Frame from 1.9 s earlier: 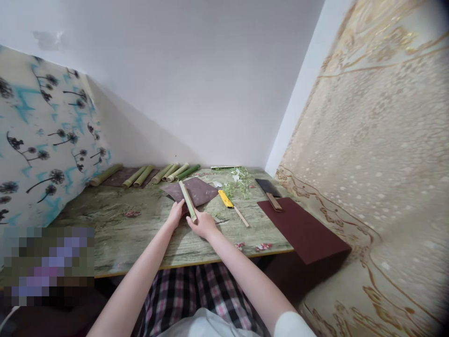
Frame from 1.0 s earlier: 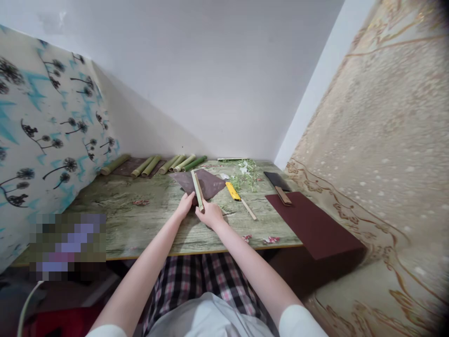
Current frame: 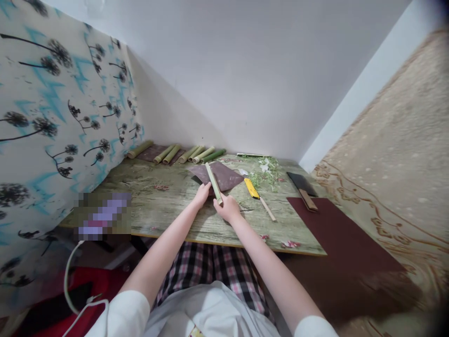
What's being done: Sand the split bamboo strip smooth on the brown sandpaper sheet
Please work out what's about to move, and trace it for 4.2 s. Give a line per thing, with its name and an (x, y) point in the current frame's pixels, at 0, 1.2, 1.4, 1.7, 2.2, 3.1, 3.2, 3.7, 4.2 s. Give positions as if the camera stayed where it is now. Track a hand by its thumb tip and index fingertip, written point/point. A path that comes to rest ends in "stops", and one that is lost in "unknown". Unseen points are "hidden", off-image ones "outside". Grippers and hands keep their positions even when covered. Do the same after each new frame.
worn brown sandpaper sheet: (217, 175) (218, 176) (217, 175) (218, 175) (216, 175) (212, 177) (211, 176) (201, 175) (201, 172)
left hand: (211, 182)/(213, 183) (212, 182)/(214, 186) (211, 182)/(213, 184) (212, 182)/(215, 185) (209, 180)/(211, 182) (210, 181)/(213, 185) (211, 181)/(215, 187) (202, 178)/(208, 183) (205, 180)/(213, 185)

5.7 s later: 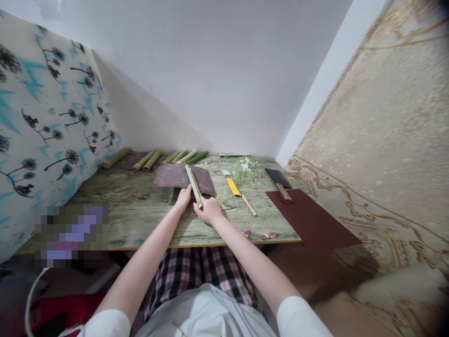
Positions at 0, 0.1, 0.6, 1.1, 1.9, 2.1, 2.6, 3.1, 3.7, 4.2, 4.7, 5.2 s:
left hand: (192, 185)/(197, 190) (191, 185)/(196, 190) (189, 184)/(193, 189) (190, 184)/(192, 189) (186, 183)/(188, 188) (184, 183)/(186, 186) (189, 183)/(193, 187) unknown

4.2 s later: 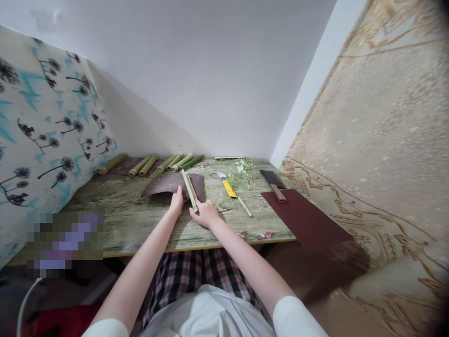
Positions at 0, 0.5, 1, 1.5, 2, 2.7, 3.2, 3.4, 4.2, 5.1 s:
left hand: (180, 186)/(183, 192) (185, 187)/(188, 193) stops

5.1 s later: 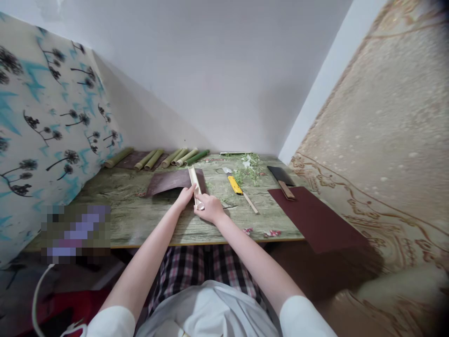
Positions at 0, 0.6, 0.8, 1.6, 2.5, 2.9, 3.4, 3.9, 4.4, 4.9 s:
worn brown sandpaper sheet: (175, 181) (172, 180) (169, 181) (168, 181) stops
right hand: (196, 207)/(196, 198) (198, 205)/(199, 196) (197, 205)/(198, 196) (197, 206)/(198, 198) (198, 205)/(199, 194) (197, 205)/(201, 190) (196, 204)/(199, 190) (197, 205)/(198, 196) stops

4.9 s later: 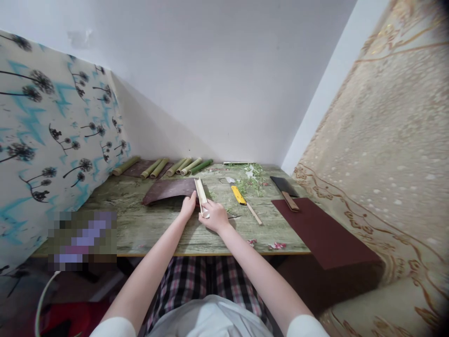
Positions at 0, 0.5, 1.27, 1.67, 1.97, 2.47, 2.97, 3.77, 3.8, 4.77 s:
worn brown sandpaper sheet: (170, 189) (172, 187) (176, 188) (177, 187) (179, 186) (181, 186) (177, 185) (182, 183) (182, 183) (179, 184)

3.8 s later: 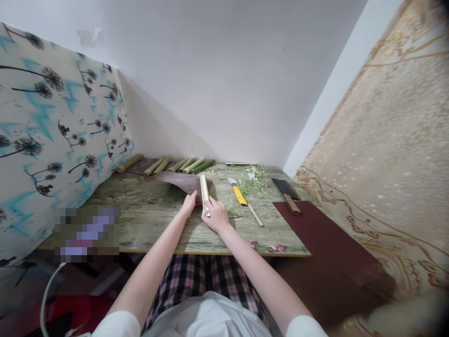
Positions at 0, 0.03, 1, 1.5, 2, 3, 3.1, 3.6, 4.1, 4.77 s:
worn brown sandpaper sheet: (184, 183) (184, 183) (181, 183) (178, 183) (179, 183) (179, 186) stops
left hand: (197, 191)/(196, 195) (197, 191)/(197, 196) (204, 196)/(199, 203) stops

